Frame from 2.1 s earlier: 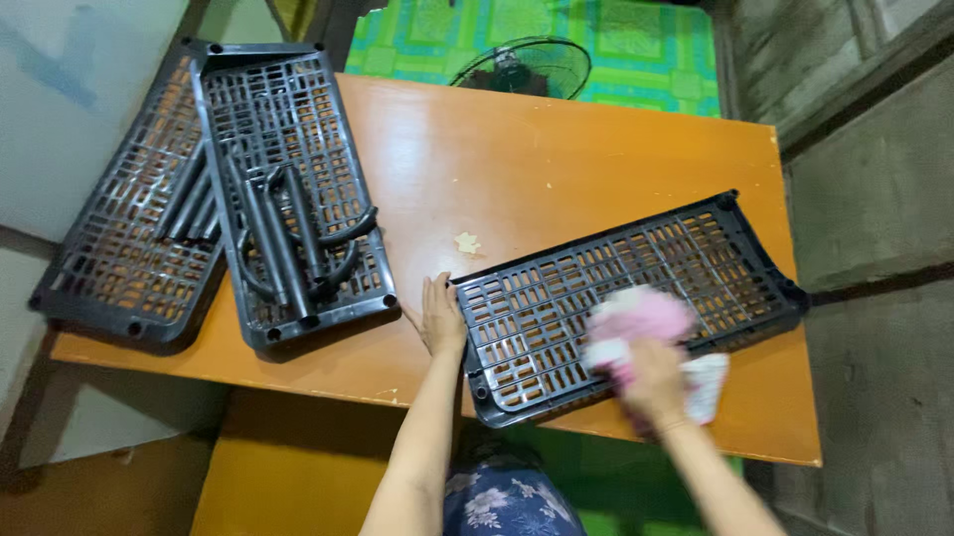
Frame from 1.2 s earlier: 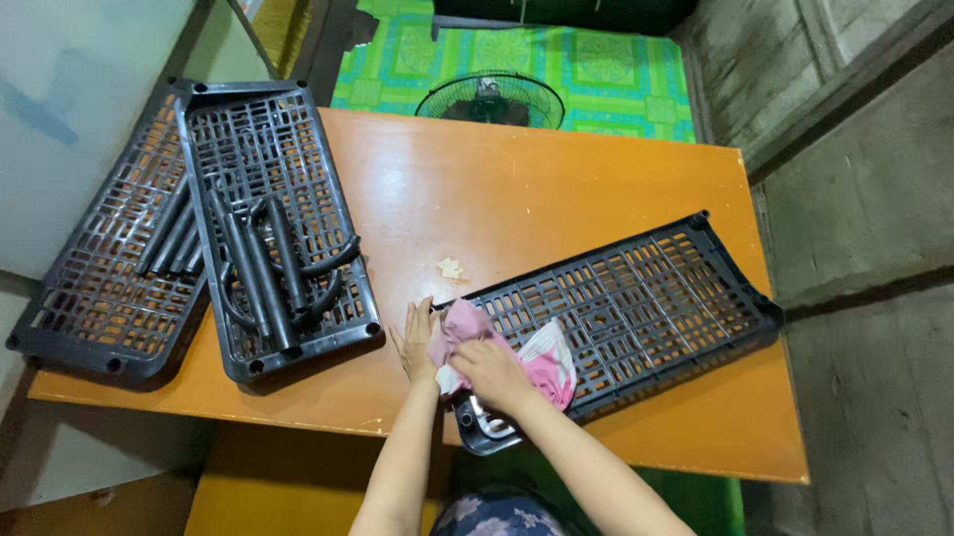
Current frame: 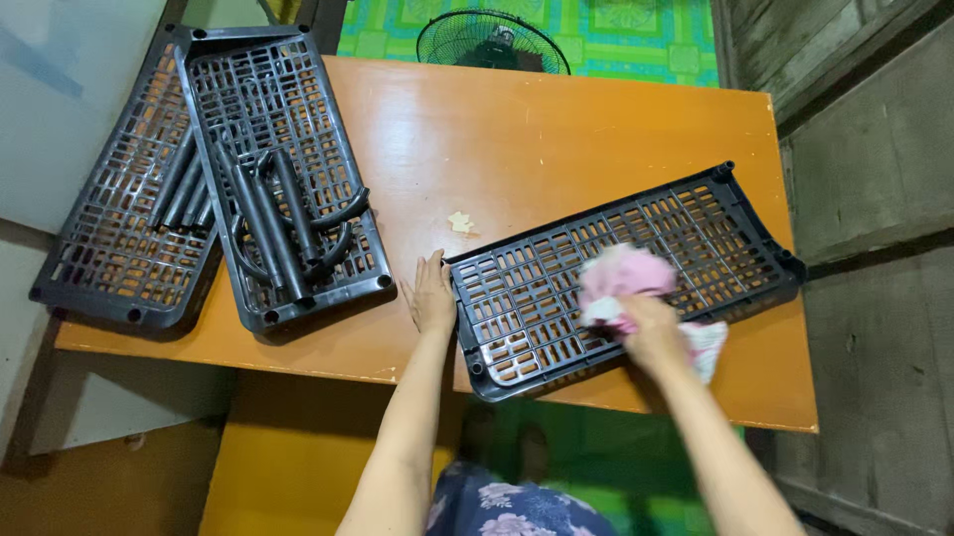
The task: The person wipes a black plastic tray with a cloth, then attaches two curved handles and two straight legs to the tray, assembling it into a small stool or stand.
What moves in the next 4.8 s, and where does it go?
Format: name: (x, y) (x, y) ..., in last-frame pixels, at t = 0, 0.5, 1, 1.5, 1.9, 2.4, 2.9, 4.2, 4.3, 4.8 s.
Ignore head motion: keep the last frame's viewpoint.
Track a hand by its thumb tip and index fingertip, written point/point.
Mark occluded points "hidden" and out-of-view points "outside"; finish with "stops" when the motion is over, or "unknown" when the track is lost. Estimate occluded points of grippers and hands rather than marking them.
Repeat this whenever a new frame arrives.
pink and white cloth: (634, 298) (516, 380) (540, 357) (595, 301) (677, 261) (611, 257) (638, 235) (680, 290) (586, 322) (725, 284)
left hand: (447, 268)/(439, 253) (447, 267)/(439, 253) (449, 270)/(441, 254) (535, 304)/(521, 272) (532, 307)/(521, 276) stops
right hand: (618, 321)/(611, 304) (487, 404)/(481, 388) (539, 354)/(537, 349) (597, 336)/(594, 309) (657, 278)/(658, 260) (618, 250)/(607, 234) (633, 253)/(628, 225) (672, 311)/(675, 306) (609, 343)/(603, 326) (711, 307)/(710, 292)

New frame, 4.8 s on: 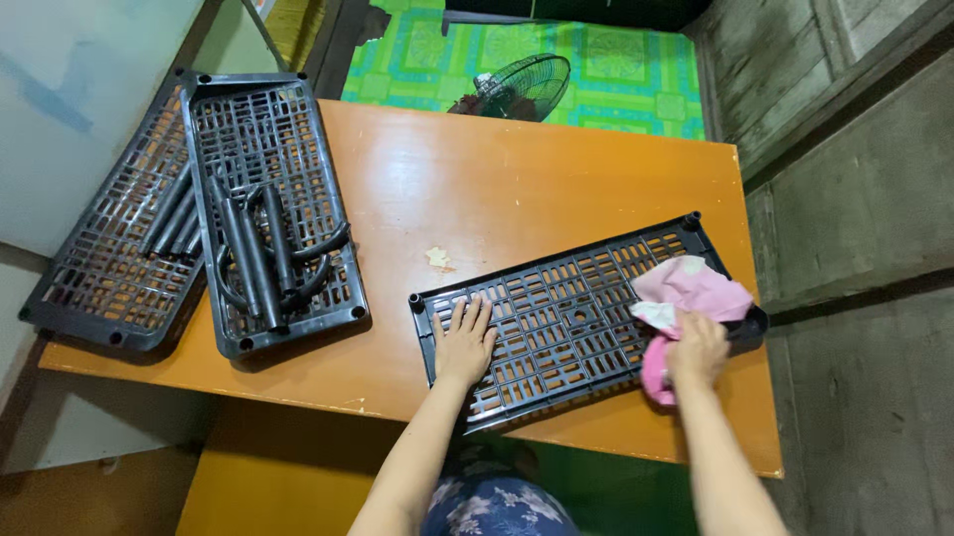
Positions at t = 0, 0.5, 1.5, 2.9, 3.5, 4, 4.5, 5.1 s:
black slotted plastic tray: (581, 320) (584, 316) (550, 293) (532, 274) stops
pink and white cloth: (683, 311) (661, 320) (837, 321) (677, 351) (676, 357) (668, 374) (666, 347) (713, 310)
left hand: (494, 331)/(487, 301) (495, 329)/(488, 299) (507, 346)/(535, 331) (583, 366)/(583, 318) (581, 365)/(582, 318) (563, 361)/(585, 315) stops
right hand: (670, 334)/(668, 319) (652, 351)/(654, 331) (837, 328)/(839, 319) (665, 342)/(673, 337) (669, 351)/(678, 346) (657, 394)/(659, 367) (664, 363)/(674, 353) (726, 302)/(722, 309)

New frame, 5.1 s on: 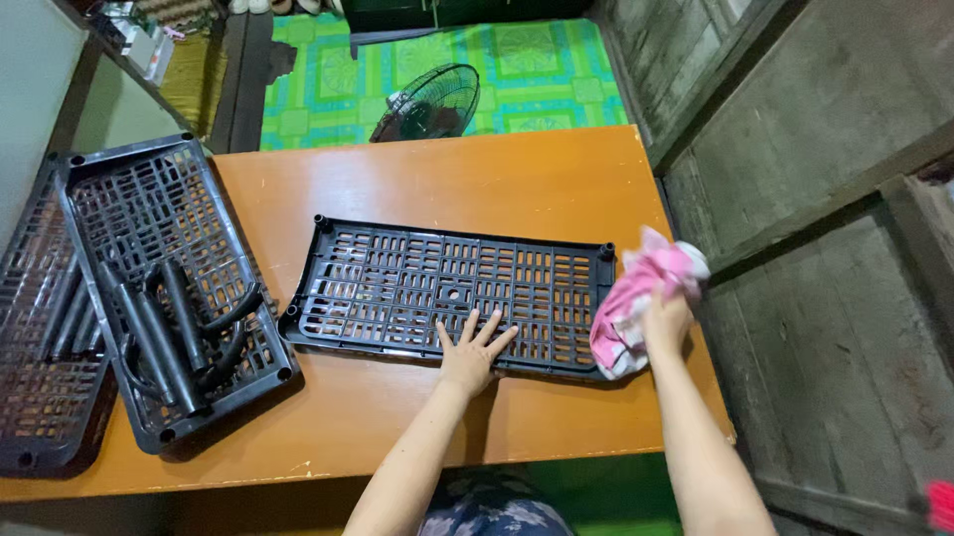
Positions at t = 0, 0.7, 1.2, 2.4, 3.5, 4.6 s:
black slotted plastic tray: (453, 296) (454, 297) (457, 298) (489, 293) (522, 292) (516, 293)
pink and white cloth: (644, 295) (612, 260) (620, 311) (352, 341) (421, 357) (604, 301)
left hand: (500, 377)/(515, 327) (498, 378)/(515, 328) (500, 366)/(517, 325) (301, 355)/(324, 349) (367, 355)/(361, 341) (360, 362)/(354, 326)
right hand: (653, 285)/(653, 292) (618, 235)/(626, 249) (632, 314)/(637, 297) (336, 380)/(341, 357) (430, 380)/(422, 372) (609, 305)/(609, 281)

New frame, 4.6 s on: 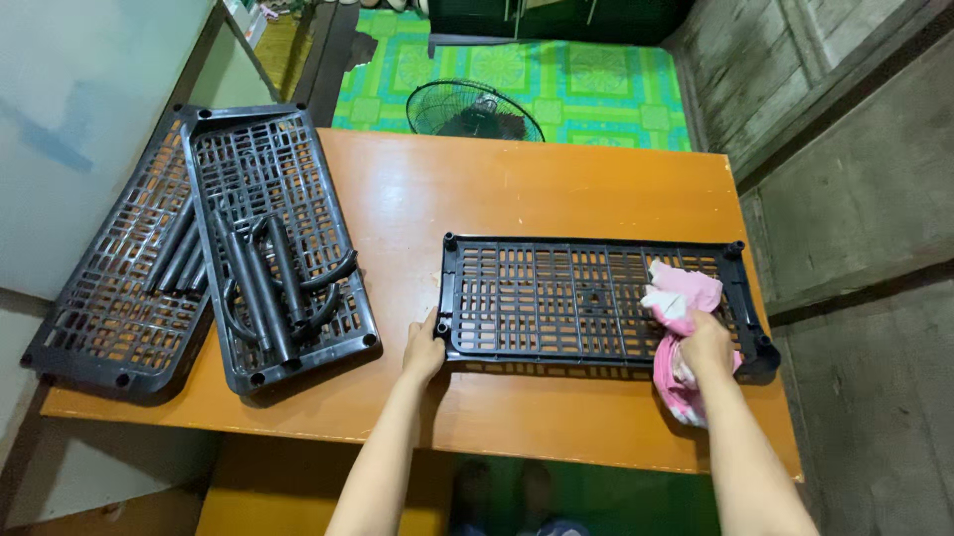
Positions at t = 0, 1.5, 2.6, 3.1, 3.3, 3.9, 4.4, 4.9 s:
pink and white cloth: (684, 325) (512, 261) (564, 308) (740, 329) (599, 335) (710, 333) (699, 315) (517, 296)
left hand: (436, 342)/(434, 308) (522, 334)/(501, 298) (522, 338)/(505, 299) (524, 336)/(504, 300) (522, 337)/(505, 299) (521, 337)/(501, 301) (522, 335)/(501, 300) (521, 339)/(509, 310)
right hand: (690, 329)/(692, 306) (515, 268)/(513, 260) (573, 332)/(565, 322) (728, 364)/(727, 356) (596, 368)/(598, 367) (701, 355)/(699, 348) (691, 341)/(684, 339) (522, 324)/(511, 310)

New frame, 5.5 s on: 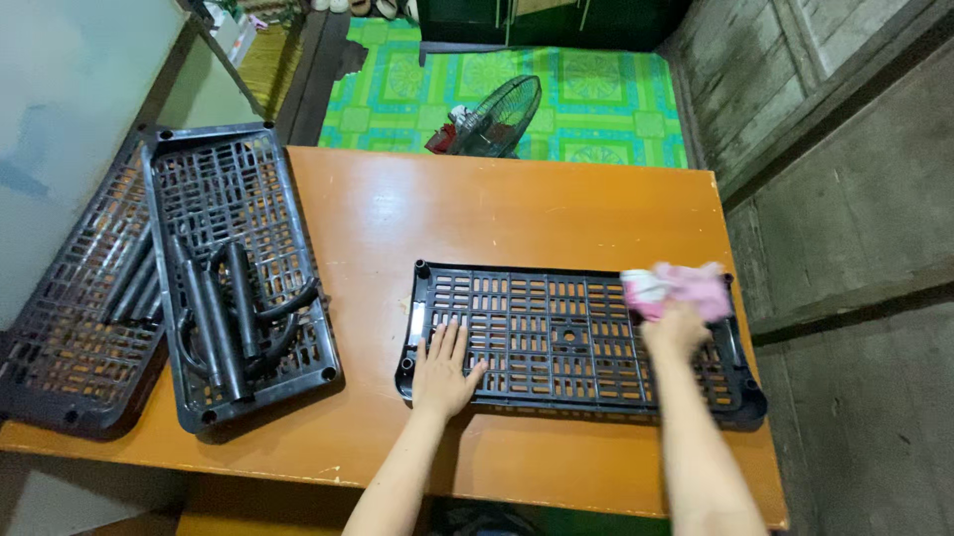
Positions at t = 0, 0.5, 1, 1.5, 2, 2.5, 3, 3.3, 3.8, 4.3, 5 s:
black slotted plastic tray: (572, 340) (570, 339) (568, 342) (571, 342) (566, 339) (570, 337) (572, 342) (571, 343) (572, 329) (548, 310) (542, 324)
pink and white cloth: (675, 292) (578, 279) (591, 331) (695, 354) (661, 372) (515, 375) (688, 368) (744, 380) (860, 379) (841, 376) (655, 357)
right hand: (644, 318)/(664, 309) (589, 290)/(589, 296) (595, 352)/(592, 350) (686, 378)/(687, 370) (661, 394)/(658, 397) (529, 407)/(520, 392) (676, 398)/(685, 384) (719, 389)/(733, 372) (863, 409)/(847, 371) (853, 394)/(847, 366) (656, 370)/(659, 349)

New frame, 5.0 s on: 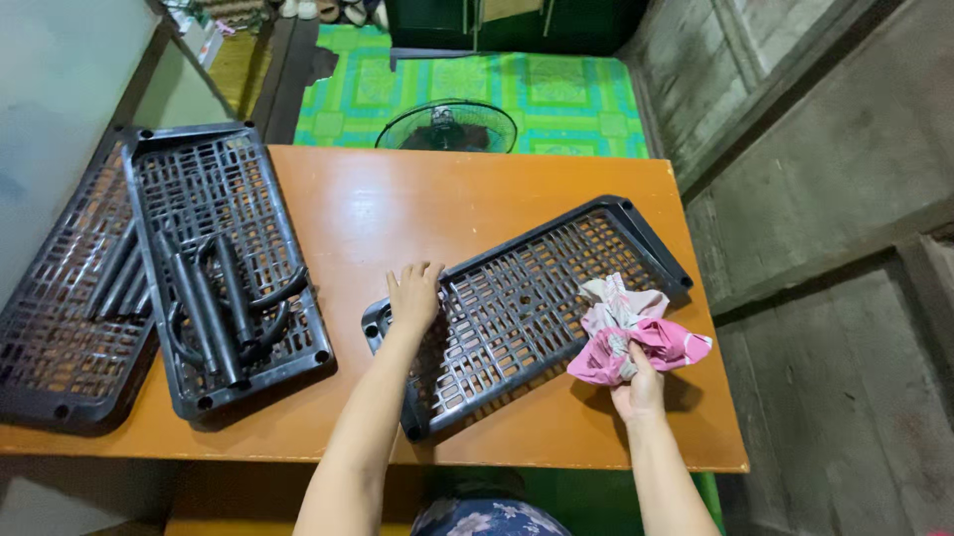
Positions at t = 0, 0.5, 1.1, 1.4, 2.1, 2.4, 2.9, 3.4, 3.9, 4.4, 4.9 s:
pink and white cloth: (630, 332) (591, 277) (405, 323) (447, 299) (397, 320) (466, 282) (453, 282) (518, 238) (400, 305) (422, 349) (516, 396)
left hand: (434, 283)/(438, 265) (394, 350)/(362, 330) (388, 354)/(368, 328) (391, 352)/(360, 332) (388, 351)/(367, 327) (388, 351)/(360, 329) (389, 350)/(360, 328) (385, 351)/(357, 329) (382, 350)/(360, 328) (390, 346)/(358, 326) (395, 344)/(355, 328)
right hand: (633, 343)/(634, 325) (578, 296)/(590, 277) (401, 351)/(391, 327) (454, 312)/(446, 302) (400, 341)/(388, 324) (465, 293)/(460, 282) (453, 311)/(448, 281) (512, 266)/(517, 243) (390, 353)/(392, 319) (435, 383)/(415, 361) (523, 403)/(515, 392)

